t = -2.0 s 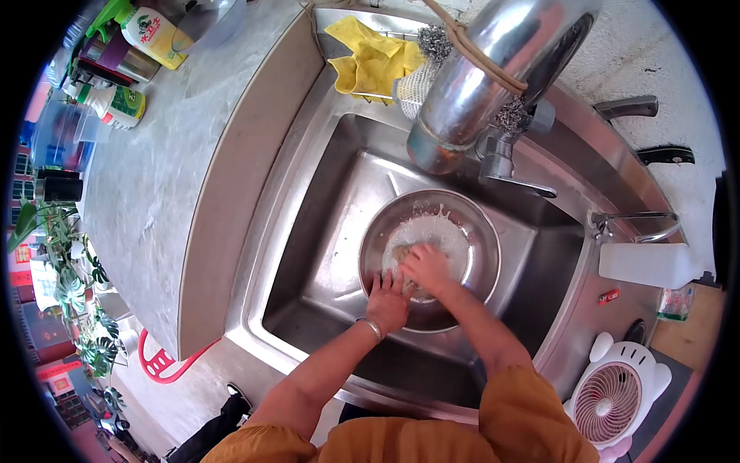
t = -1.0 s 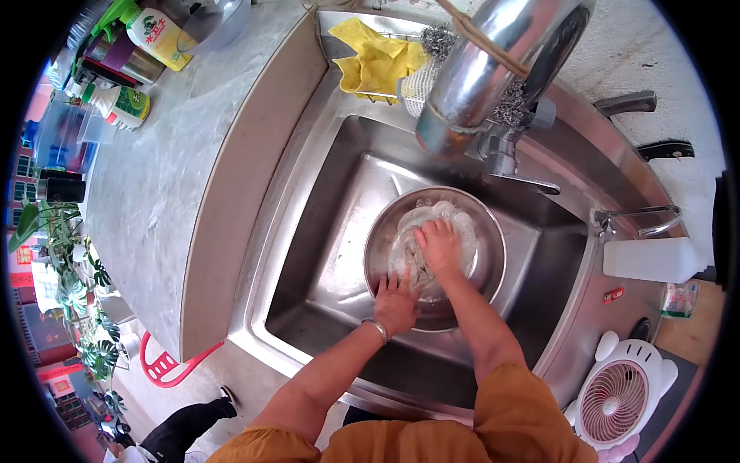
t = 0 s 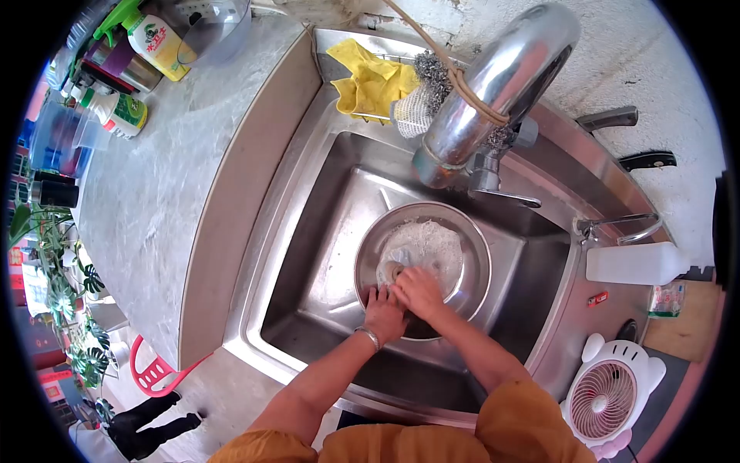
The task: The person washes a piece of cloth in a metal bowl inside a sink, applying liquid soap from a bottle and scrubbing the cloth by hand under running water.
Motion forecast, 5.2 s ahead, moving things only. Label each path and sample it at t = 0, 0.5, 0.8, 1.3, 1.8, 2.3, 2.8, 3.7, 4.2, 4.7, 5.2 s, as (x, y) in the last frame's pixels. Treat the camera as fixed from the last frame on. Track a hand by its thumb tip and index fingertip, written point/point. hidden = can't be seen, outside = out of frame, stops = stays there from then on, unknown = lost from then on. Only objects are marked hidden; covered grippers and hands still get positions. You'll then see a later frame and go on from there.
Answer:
beige wet cloth: (400, 273) (396, 275) (419, 261) (433, 263) (434, 262) (426, 265) stops
translucent pump soap bottle with orange label: (635, 264) (635, 264) (635, 264) (635, 264) (635, 264) (635, 264) (631, 259) (469, 360) (467, 351) (462, 344) (457, 339)
left hand: (405, 319)/(404, 298) (404, 318)/(403, 299) (406, 314)/(407, 296) (419, 282)/(412, 281) (399, 282)/(394, 268) (400, 329)/(400, 312) (385, 380)/(385, 360) (456, 403)/(461, 368) (465, 377)/(469, 347) (459, 379)/(454, 330) (446, 376)/(434, 328)
right hand: (395, 286)/(402, 283) (396, 293)/(402, 288) (436, 237)/(443, 234) (468, 256)/(461, 255) (472, 234)/(473, 221) (585, 296)/(594, 278) (675, 246)/(675, 237) (455, 399)/(468, 391) (448, 392)/(461, 371) (475, 373)/(467, 356) (490, 352)/(467, 337)

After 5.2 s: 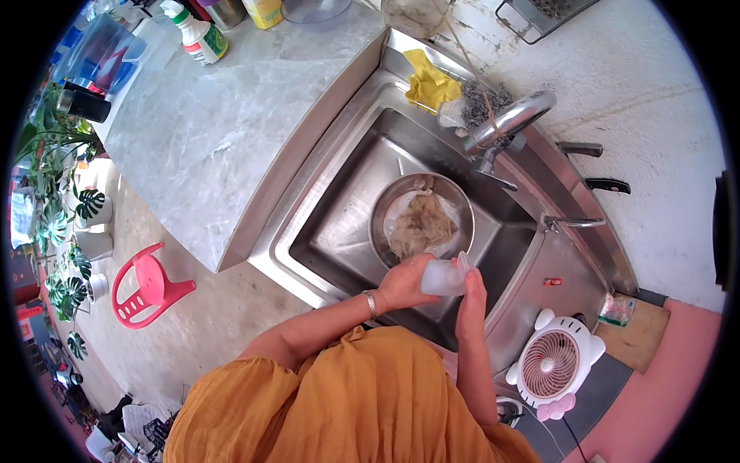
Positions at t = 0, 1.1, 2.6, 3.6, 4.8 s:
translucent pump soap bottle with orange label: (443, 278) (446, 269) (451, 262) (569, 290) (584, 259)
left hand: (435, 298)/(432, 259) (445, 289)/(434, 250) (452, 280)/(437, 244) (427, 285)/(432, 264) (405, 262)/(412, 244)
right hand: (474, 271)/(458, 263) (472, 253)/(460, 248) (479, 242)/(461, 242) (616, 298)/(611, 287) (436, 205)/(439, 195)

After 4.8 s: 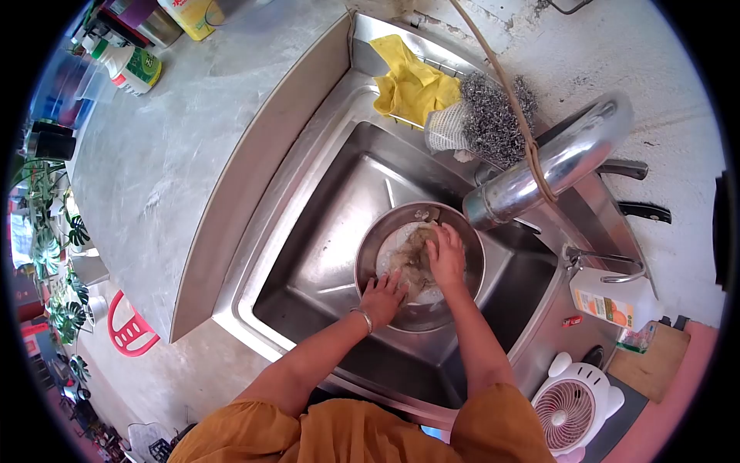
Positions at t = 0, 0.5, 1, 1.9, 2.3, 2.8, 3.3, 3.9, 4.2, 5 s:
beige wet cloth: (415, 259) (419, 266) (417, 261) (416, 259) (421, 261) (428, 263) (421, 262) (423, 261) (414, 271) (398, 266)
right hand: (433, 240)/(437, 228) (392, 272)/(399, 271) (414, 224)/(420, 227) (404, 236)/(411, 237) (409, 241)/(417, 244) (394, 276)/(403, 274) (436, 251)/(440, 245) (449, 251)/(446, 240) (382, 294)/(391, 292) (373, 291)/(380, 286)

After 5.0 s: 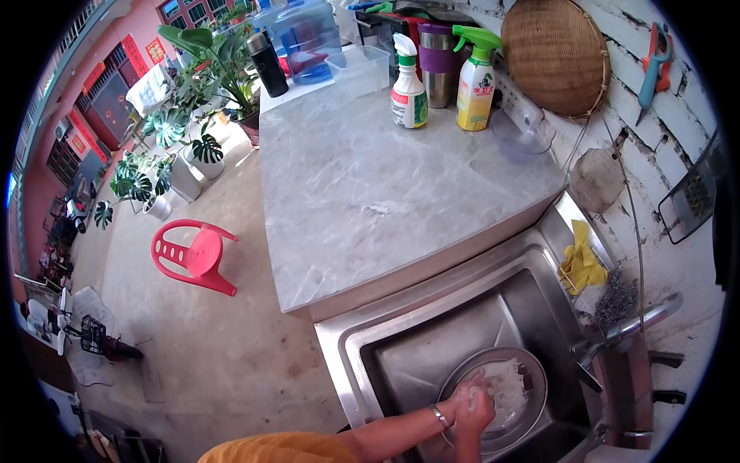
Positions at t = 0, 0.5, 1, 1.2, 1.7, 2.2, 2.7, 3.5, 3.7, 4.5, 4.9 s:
left hand: (487, 383)/(491, 384) (486, 375)/(495, 382) (481, 377)/(488, 384) (488, 376)/(497, 383) (485, 373)/(495, 381) (475, 373)/(484, 385) (489, 369)/(501, 381) (490, 378)/(498, 385) (489, 373)/(501, 382) (489, 386)/(493, 384) (489, 385)/(493, 390)
right hand: (469, 389)/(474, 389) (496, 371)/(499, 377) (463, 397)/(468, 400) (492, 374)/(494, 379) (490, 375)/(489, 385) (460, 397)/(465, 400) (493, 373)/(497, 379) (486, 377)/(493, 385) (458, 394)/(469, 400) (471, 391)/(477, 393) (471, 394)/(476, 398)

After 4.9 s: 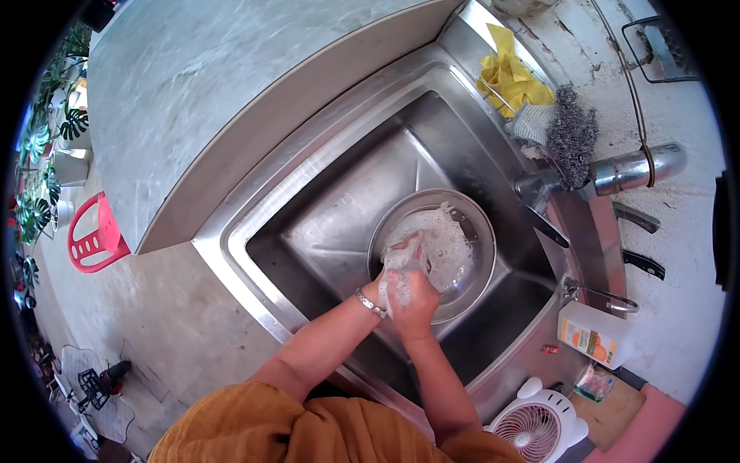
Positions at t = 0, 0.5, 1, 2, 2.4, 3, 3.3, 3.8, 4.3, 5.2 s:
beige wet cloth: (412, 262) (429, 254) (448, 257) (434, 262) (421, 255) (429, 266) (404, 253) (417, 248) (411, 248) (423, 259)
left hand: (422, 243)/(429, 248) (433, 245)/(443, 243) (441, 238)/(446, 239) (435, 238)/(444, 246) (422, 241)/(433, 241) (437, 241)/(442, 252) (427, 252)/(430, 242) (428, 254)/(433, 237) (425, 250)/(432, 239) (414, 233)/(435, 234)
right hand: (399, 266)/(410, 268) (438, 228)/(441, 228) (485, 228)/(470, 227) (437, 250)/(445, 257) (422, 238)/(426, 246) (444, 232)/(412, 242) (402, 262)/(404, 237) (424, 235)/(424, 218) (416, 237)/(414, 223) (443, 237)/(428, 228)

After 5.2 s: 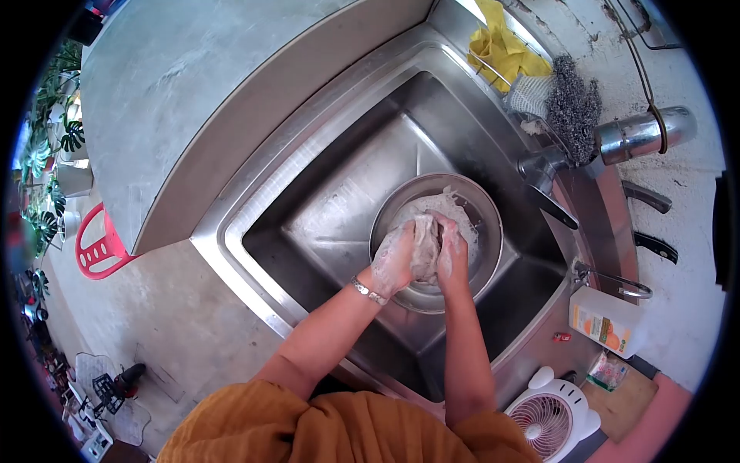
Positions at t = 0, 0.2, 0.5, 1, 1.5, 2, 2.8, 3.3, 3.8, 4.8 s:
beige wet cloth: (424, 245) (415, 236) (429, 233) (456, 251) (415, 247) (411, 251) (412, 250) (413, 251) (425, 250) (410, 250)
left hand: (414, 219)/(436, 219) (399, 207)/(426, 204) (406, 194)/(422, 193) (434, 220)/(437, 205) (419, 206)/(436, 222) (428, 246)/(436, 234) (422, 233)/(433, 235) (422, 236)/(434, 238) (432, 235)/(440, 242) (414, 222)/(427, 233)
right hand: (444, 222)/(429, 213) (413, 274)/(421, 249) (465, 267)/(462, 249) (492, 247)/(484, 233) (414, 254)/(420, 250) (385, 257)/(403, 263) (386, 266)/(400, 274) (414, 240)/(421, 243) (425, 220)/(430, 229) (417, 239)/(414, 247)

